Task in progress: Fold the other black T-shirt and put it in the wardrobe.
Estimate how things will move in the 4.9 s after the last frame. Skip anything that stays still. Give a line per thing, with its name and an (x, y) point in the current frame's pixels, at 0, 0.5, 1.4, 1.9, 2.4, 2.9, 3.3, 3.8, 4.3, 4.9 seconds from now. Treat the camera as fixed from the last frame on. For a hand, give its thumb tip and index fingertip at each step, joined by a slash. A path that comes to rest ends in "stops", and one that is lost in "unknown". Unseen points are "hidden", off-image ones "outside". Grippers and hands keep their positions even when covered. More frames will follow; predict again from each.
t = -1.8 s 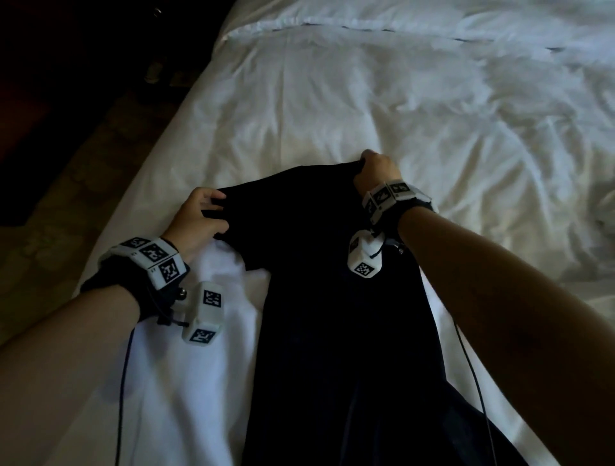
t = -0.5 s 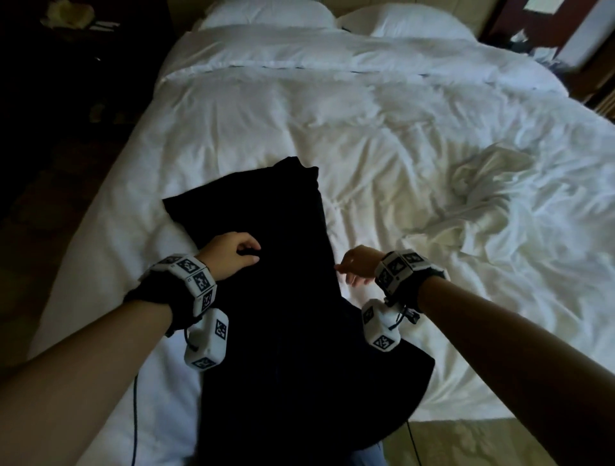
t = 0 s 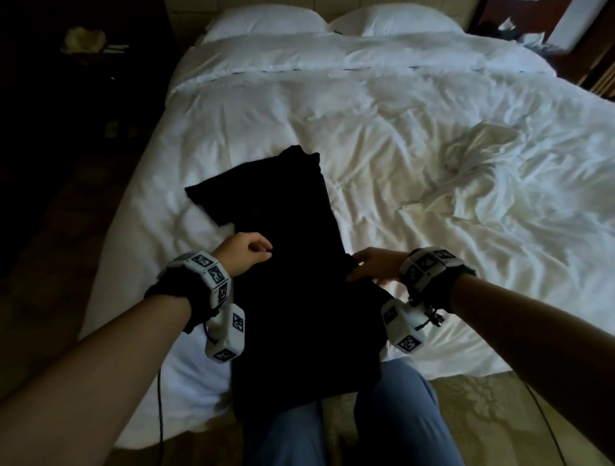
black T-shirt: (296, 279) (282, 271) (292, 271) (288, 270) (284, 273) (290, 269) (291, 268) (294, 266) (290, 262) (289, 262)
left hand: (264, 253)/(269, 246) (224, 282)/(226, 277) (261, 219)/(241, 220) (248, 213)/(237, 209) (218, 212)/(206, 209) (213, 171)/(203, 191) (205, 191)/(200, 180) (197, 185)/(177, 185) (216, 193)/(215, 193) (235, 162)/(229, 158)
right hand: (349, 280)/(344, 277) (244, 327)/(250, 314) (313, 215)/(320, 222) (323, 215)/(325, 222) (316, 198)/(327, 197) (298, 160)/(304, 146) (300, 157)/(299, 156) (290, 155)/(301, 147) (307, 159)/(313, 163) (314, 167)/(318, 175)

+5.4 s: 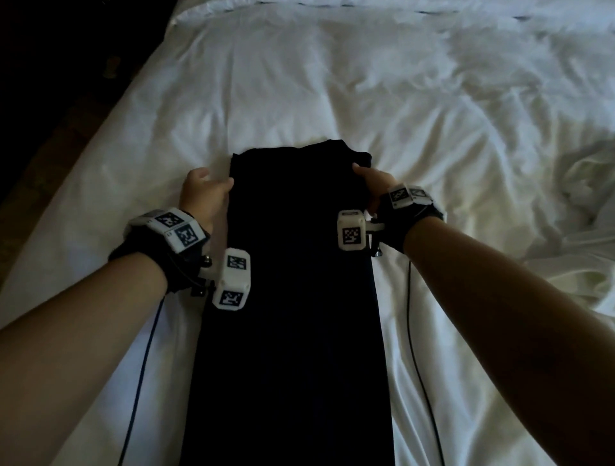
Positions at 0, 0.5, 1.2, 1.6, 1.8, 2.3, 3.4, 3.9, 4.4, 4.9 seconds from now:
black T-shirt: (296, 307) (294, 293) (288, 394) (290, 373) (289, 360) (284, 337) (283, 435) (287, 417) (288, 385) (293, 324)
left hand: (229, 179)/(212, 171) (236, 168)/(243, 144) (198, 243)/(213, 244) (238, 236)/(235, 232) (235, 228)/(239, 222) (223, 192)/(221, 177) (216, 321)/(224, 300) (229, 301)/(217, 267) (226, 263)/(222, 237) (210, 234)/(208, 207)
right hand: (345, 164)/(349, 176) (360, 159)/(352, 146) (372, 237)/(360, 227) (349, 229)/(350, 235) (348, 223)/(353, 220) (347, 189)/(350, 182) (345, 320)/(343, 281) (351, 296)/(356, 268) (356, 253)/(356, 244) (383, 220)/(380, 205)

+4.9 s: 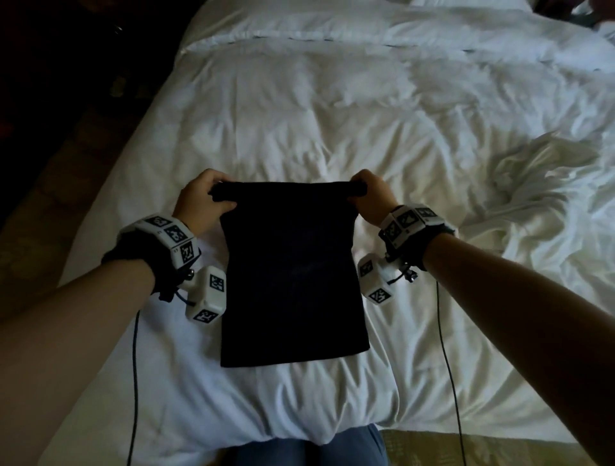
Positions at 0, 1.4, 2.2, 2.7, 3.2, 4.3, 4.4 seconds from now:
black T-shirt: (291, 269) (294, 298) (293, 266) (295, 290) (298, 294) (222, 258) (148, 210)
left hand: (232, 204)/(231, 185) (264, 263)/(257, 239) (243, 248)/(245, 224) (230, 300)/(231, 296) (284, 323)/(284, 265) (126, 219)/(130, 235) (23, 167)/(52, 204)
right hand: (353, 195)/(351, 185) (349, 251)/(345, 246) (349, 236)/(351, 224) (325, 283)/(335, 276) (311, 325)/(313, 262) (213, 247)/(226, 233) (127, 183)/(156, 183)

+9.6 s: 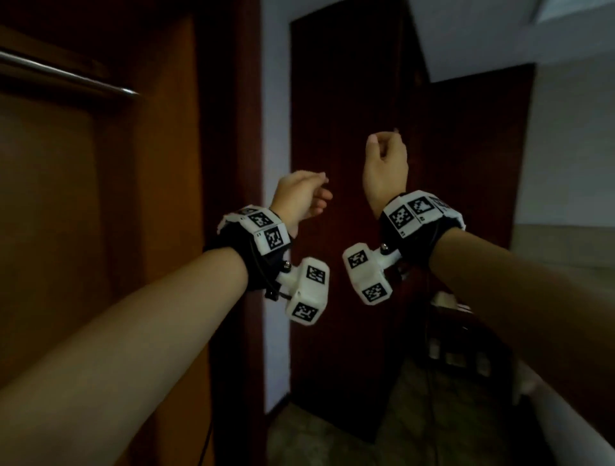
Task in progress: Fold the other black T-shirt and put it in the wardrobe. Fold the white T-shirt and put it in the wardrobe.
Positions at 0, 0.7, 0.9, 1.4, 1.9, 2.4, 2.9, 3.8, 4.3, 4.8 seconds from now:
left hand: (323, 175)/(328, 182) outside outside outside outside outside outside outside outside outside
right hand: (374, 136)/(371, 138) outside outside outside outside outside outside outside outside outside

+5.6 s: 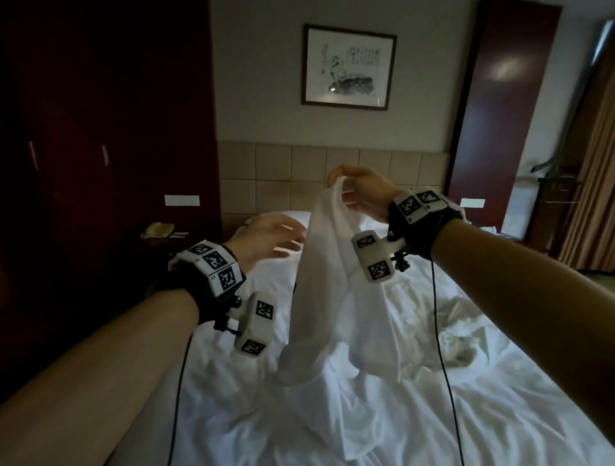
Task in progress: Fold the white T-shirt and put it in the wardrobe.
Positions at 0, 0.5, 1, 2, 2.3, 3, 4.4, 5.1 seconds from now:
white T-shirt with "I'M OK" print: (336, 317) (364, 298) (365, 305) (408, 325) (413, 323) (340, 331) (330, 322) (309, 348)
left hand: (301, 232)/(304, 233) (364, 233)/(378, 211) (332, 244)/(330, 229) (382, 289)/(386, 251) (371, 264)/(366, 254) (262, 191)/(264, 208) (191, 47)/(154, 64) (241, 275)/(236, 277)
right hand: (339, 191)/(332, 187) (359, 126)/(368, 130) (424, 97)/(408, 110) (404, 174)/(392, 159) (429, 172)/(417, 165) (381, 226)/(378, 241) (479, 97)/(483, 139) (370, 276)/(377, 288)

